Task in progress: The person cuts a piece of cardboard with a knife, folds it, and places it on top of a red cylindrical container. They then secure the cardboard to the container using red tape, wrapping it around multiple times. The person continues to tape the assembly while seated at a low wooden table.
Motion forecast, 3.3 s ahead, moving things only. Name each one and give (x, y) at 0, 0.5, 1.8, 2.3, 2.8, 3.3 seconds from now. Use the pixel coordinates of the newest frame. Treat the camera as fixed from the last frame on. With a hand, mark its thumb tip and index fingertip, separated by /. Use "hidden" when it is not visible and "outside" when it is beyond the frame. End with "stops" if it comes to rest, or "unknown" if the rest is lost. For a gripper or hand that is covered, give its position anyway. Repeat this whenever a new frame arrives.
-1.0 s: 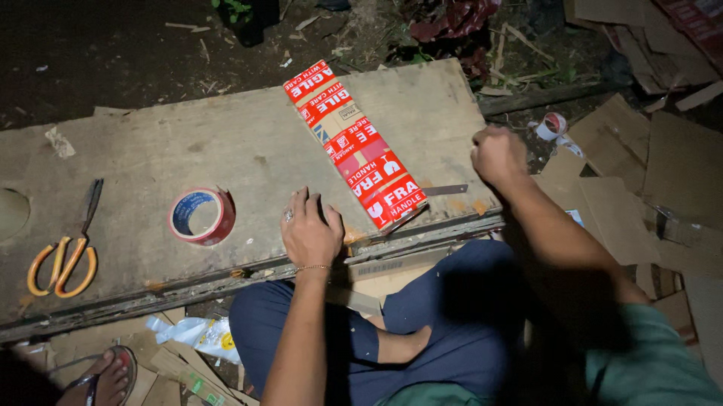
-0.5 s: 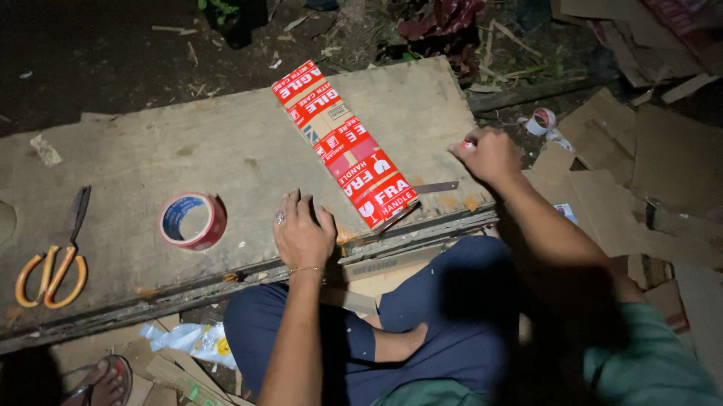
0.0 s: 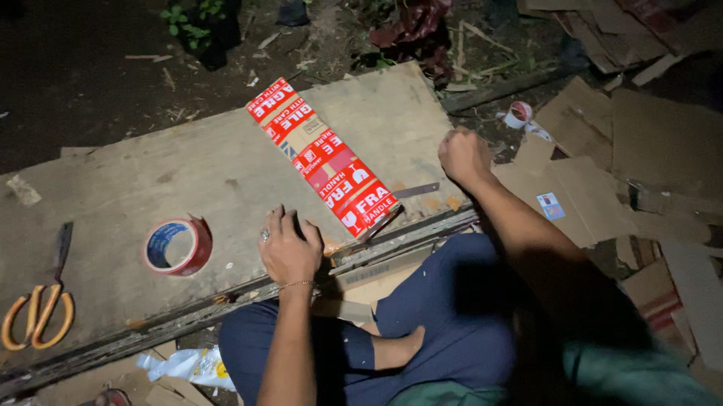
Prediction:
cardboard box wrapped in red fragile tape: (323, 159) (323, 159) (323, 159) (317, 155) (232, 172) (75, 232)
small red and white tape scrap: (467, 137) (489, 129) hidden hidden hidden hidden
left hand: (304, 222)/(291, 211) (305, 222)/(293, 211) (309, 216)/(291, 204) (308, 216)/(295, 206) (241, 229)/(253, 221) outside
right hand: (444, 140)/(449, 141) (494, 124)/(494, 127) (406, 135)/(410, 117) (343, 208)/(335, 142) (271, 236)/(260, 165) (228, 295)/(169, 226)

